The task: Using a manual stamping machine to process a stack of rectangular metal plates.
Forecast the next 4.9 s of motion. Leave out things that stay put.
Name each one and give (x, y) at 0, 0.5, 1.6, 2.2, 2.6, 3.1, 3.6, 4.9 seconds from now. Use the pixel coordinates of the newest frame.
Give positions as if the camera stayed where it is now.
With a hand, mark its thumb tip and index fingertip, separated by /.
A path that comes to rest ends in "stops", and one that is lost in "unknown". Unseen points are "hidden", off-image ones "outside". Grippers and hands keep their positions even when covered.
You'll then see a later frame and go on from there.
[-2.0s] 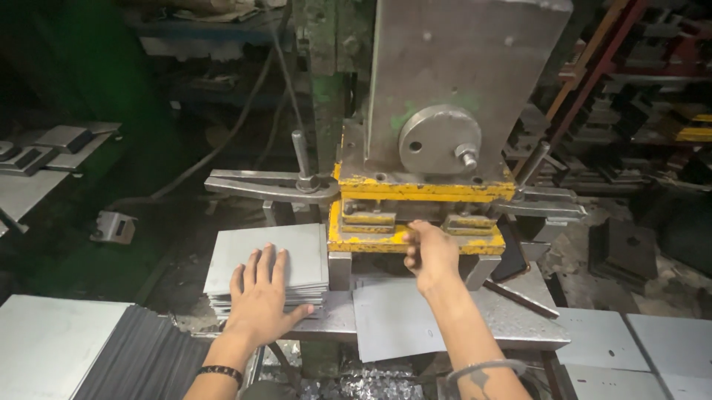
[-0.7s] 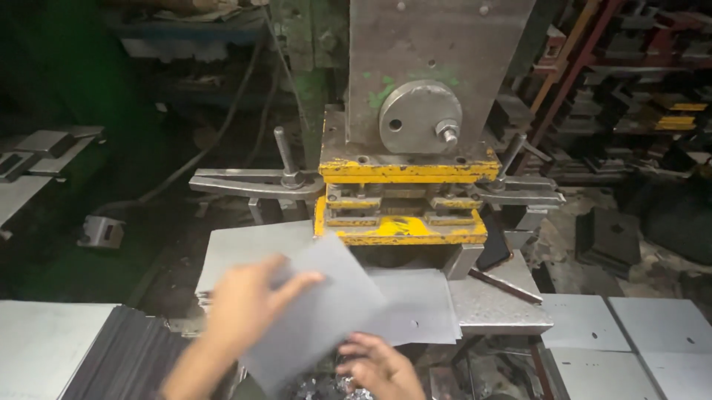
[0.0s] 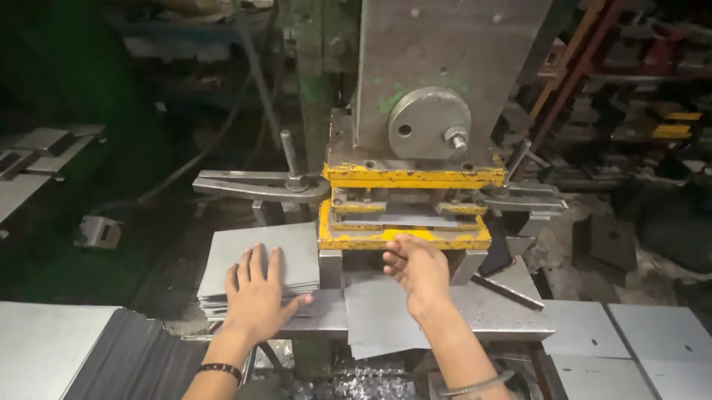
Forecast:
grey metal plate: (403, 222) (405, 223) (402, 221) (400, 308) stops
grey metal plate: (265, 253) (265, 253) (265, 253) (260, 260) (311, 304) (403, 240) (402, 222) (397, 222)
left hand: (309, 299)/(271, 247) (309, 303)/(272, 249) (306, 305)/(271, 249) (257, 303)/(261, 265) (307, 266)/(283, 271) (290, 279)/(266, 248) stops
right hand: (406, 237)/(401, 235) (405, 224)/(396, 222) (407, 217)/(407, 222) (418, 348)/(412, 363) (345, 362)/(334, 332) (425, 254)/(417, 254) (398, 223)/(386, 225) (401, 216)/(403, 222)

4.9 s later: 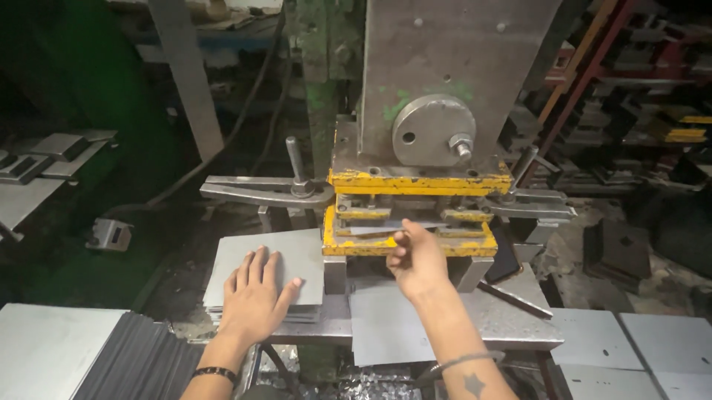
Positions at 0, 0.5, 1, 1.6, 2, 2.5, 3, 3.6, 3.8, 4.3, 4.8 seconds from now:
grey metal plate: (403, 228) (414, 305) (398, 319) (398, 319) (398, 319) (398, 319) (398, 319) (398, 319) (398, 319) hidden hidden
grey metal plate: (268, 264) (266, 278) (342, 350) (406, 227) (408, 226) (403, 227) (403, 225) (406, 240) (414, 296) (395, 321) (395, 321)
grey metal plate: hidden hidden (267, 259) (267, 259) (267, 259) (267, 259) (267, 259) (267, 259) (267, 259) (293, 282) (411, 263)
left hand: (294, 281)/(270, 251) (256, 328)/(268, 269) (345, 300)/(327, 301) (307, 305)/(286, 251) (308, 305)/(285, 252) (307, 305)/(284, 251) (307, 305)/(284, 252) (306, 305)/(283, 252) (306, 304)/(285, 253) (291, 271)/(268, 263) (295, 270)/(275, 248)
right hand: (407, 221)/(408, 227) (415, 351)/(410, 350) (349, 371)/(361, 322) (420, 249)/(415, 248) (404, 228)/(392, 230) (408, 229)/(397, 230) (413, 215)/(411, 219) (418, 258)/(418, 263) (430, 333)/(425, 340) (368, 366)/(361, 341) (424, 294)/(415, 292)

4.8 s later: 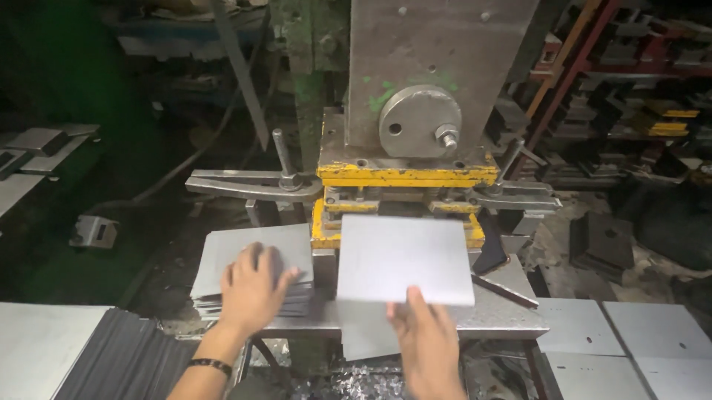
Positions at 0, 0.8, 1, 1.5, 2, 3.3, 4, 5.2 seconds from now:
grey metal plate: (404, 260) (397, 222) (397, 222) (398, 224) (399, 223) (398, 226) (398, 224) (406, 273)
left hand: (288, 269)/(268, 247) (293, 278)/(268, 250) (292, 279)/(267, 250) (294, 277)/(270, 249) (294, 278)/(271, 250) (294, 279)/(271, 251) (293, 280)/(269, 250) (299, 287)/(271, 250)
right hand: (416, 291)/(408, 289) (399, 224)/(390, 221) (401, 227)/(392, 220) (398, 220)/(394, 223) (394, 221)/(394, 227) (399, 221)/(397, 224) (401, 219)/(399, 224) (418, 320)/(414, 329)

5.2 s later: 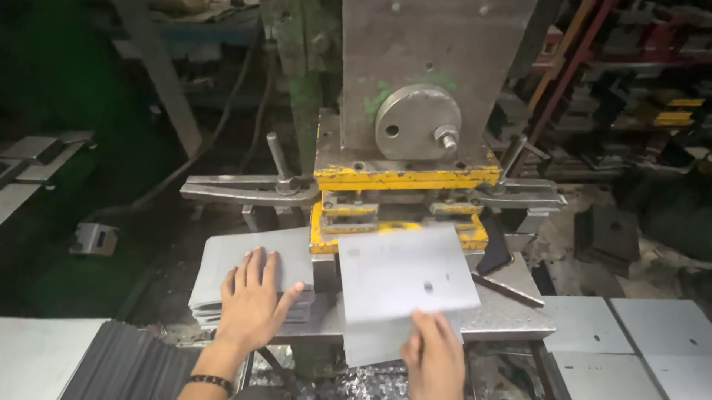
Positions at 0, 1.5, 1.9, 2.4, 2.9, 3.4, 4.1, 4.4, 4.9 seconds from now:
grey metal plate: (406, 273) (373, 330) (373, 330) (373, 330) (373, 330) (373, 330) hidden hidden hidden
grey metal plate: (255, 262) (395, 221) (392, 222) (393, 222) (392, 225) (400, 296) (359, 326) stops
grey metal plate: hidden (253, 260) (253, 260) (253, 260) (253, 260) (253, 260) (326, 322) (394, 249) (392, 220)
left hand: (298, 288)/(268, 251) (299, 293)/(261, 251) (297, 294)/(261, 250) (298, 293)/(261, 251) (297, 294)/(259, 253) (291, 300)/(261, 256) (316, 278)/(304, 274) (283, 284)/(253, 250) (283, 285)/(254, 252)
right hand: (419, 317)/(415, 326) (393, 219)/(385, 220) (396, 214)/(392, 217) (398, 214)/(391, 220) (401, 209)/(401, 211) (419, 334)/(414, 349) (354, 334)/(351, 316) (422, 262)/(417, 260) (387, 216)/(384, 218)

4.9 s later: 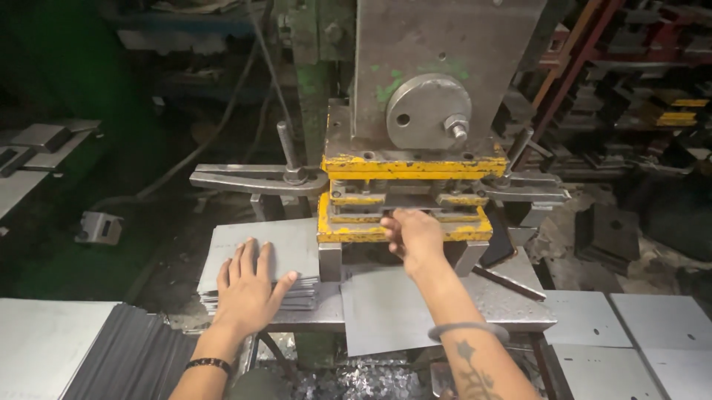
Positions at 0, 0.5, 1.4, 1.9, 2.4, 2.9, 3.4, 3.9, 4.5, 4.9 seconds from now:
grey metal plate: (403, 214) (403, 213) (401, 213) (413, 279) (396, 306) stops
grey metal plate: (261, 249) (261, 249) (261, 249) (261, 249) (299, 284) (408, 241) (403, 213) stops
left hand: (292, 276)/(263, 244) (291, 277)/(262, 243) (290, 276)/(260, 245) (294, 288)/(263, 244) (289, 258)/(261, 260) (286, 273)/(259, 243) stops
right hand: (397, 211)/(393, 213) (401, 211)/(401, 215) (412, 204)/(413, 207) (430, 318)/(425, 320) (367, 349)/(359, 327) (428, 266)/(423, 268) (401, 206)/(397, 209) stops

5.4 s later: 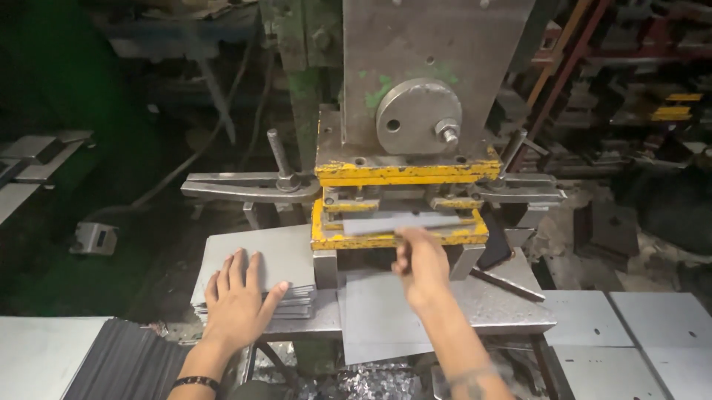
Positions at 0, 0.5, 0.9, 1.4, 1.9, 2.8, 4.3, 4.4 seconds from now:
grey metal plate: (400, 223) (403, 312) (408, 317) (408, 317) (408, 317) (408, 317) hidden hidden
grey metal plate: (257, 258) (262, 268) (324, 321) (396, 235) (394, 221) (395, 218) (377, 340) (377, 340)
grey metal plate: hidden hidden (255, 257) (255, 257) (255, 257) (255, 257) (377, 293) (400, 262)
left hand: (282, 287)/(252, 255) (245, 310)/(249, 271) (314, 283)/(286, 291) (290, 282)/(264, 248) (291, 284)/(265, 250) (289, 281)/(263, 248) (285, 262)/(268, 246) (288, 277)/(262, 246)
right hand: (403, 231)/(407, 234) (413, 348)/(411, 372) (348, 350)/(339, 330) (415, 242)/(411, 242) (388, 217)/(385, 217) (394, 214)/(391, 220) (413, 320)/(403, 316) (441, 295)/(432, 298)

